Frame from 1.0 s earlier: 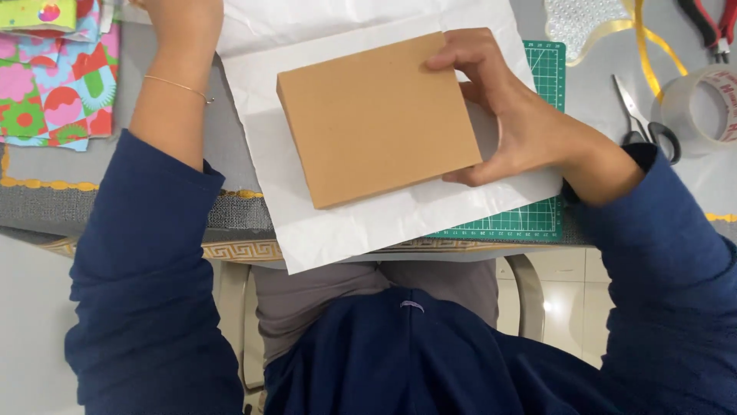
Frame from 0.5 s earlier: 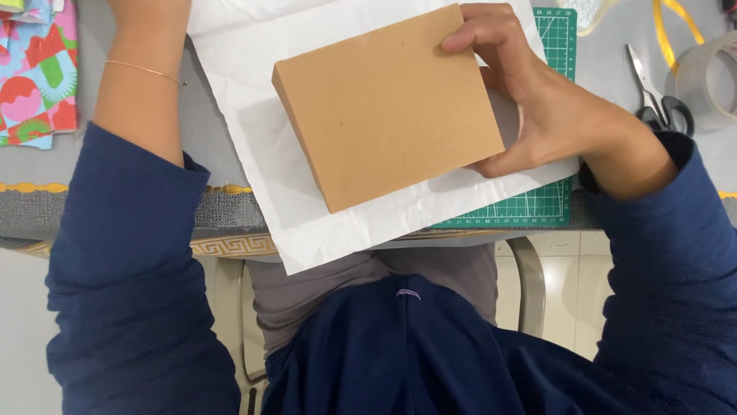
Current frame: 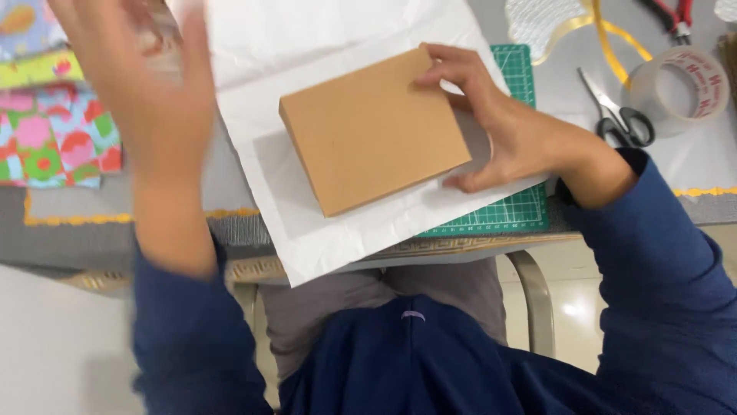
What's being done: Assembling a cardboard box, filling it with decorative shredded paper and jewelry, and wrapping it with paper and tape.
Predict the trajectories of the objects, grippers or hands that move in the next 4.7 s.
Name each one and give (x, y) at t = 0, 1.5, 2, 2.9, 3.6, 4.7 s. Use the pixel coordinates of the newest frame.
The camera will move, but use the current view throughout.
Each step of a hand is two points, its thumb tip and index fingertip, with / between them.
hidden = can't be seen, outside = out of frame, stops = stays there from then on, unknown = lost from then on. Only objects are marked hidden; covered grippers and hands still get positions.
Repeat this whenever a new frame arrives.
roll of clear tape: (679, 90) (481, 233) (483, 233) (472, 230) stops
left hand: (189, 1)/outside (505, 305)/(508, 263) (480, 297)/(495, 255) (468, 265)/(482, 251) (473, 281)/(475, 269) (466, 272)/(473, 267)
right hand: (447, 184)/(421, 84) (492, 270)/(489, 264) (481, 319)/(473, 280) (522, 212)/(507, 210) (520, 211)/(511, 210) (513, 213)/(500, 210)

